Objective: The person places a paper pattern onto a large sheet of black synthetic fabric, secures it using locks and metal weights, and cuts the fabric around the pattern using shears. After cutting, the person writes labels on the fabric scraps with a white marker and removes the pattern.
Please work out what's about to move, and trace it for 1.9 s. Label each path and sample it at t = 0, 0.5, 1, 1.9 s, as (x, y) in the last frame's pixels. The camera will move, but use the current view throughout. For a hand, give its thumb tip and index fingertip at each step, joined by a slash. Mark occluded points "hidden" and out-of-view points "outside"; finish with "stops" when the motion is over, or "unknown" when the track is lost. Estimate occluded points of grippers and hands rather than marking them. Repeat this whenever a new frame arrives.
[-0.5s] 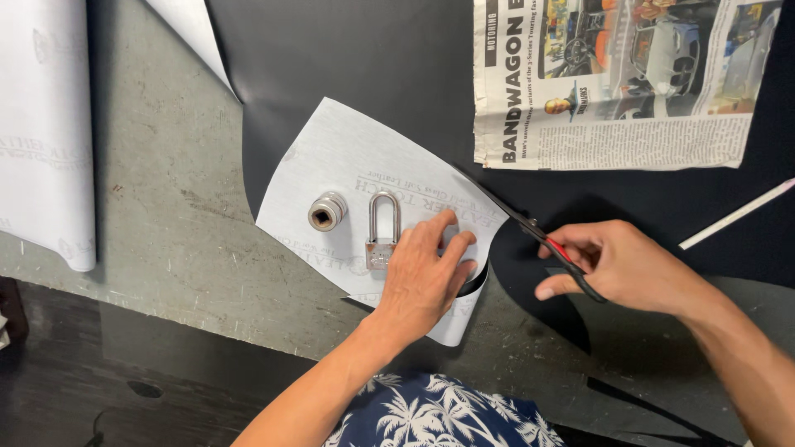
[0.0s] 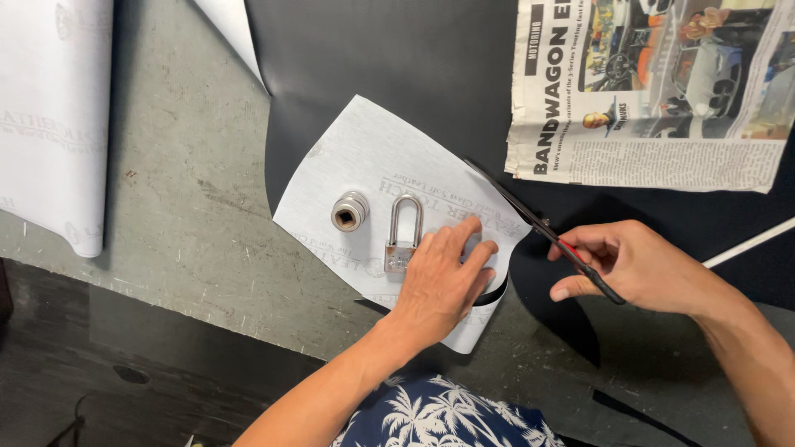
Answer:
black and red shears: (543, 227) (521, 207) (492, 184) (453, 153)
right hand: (544, 296)/(558, 266) (525, 276)/(546, 254) (495, 250)/(523, 229) (461, 224)/(480, 191)

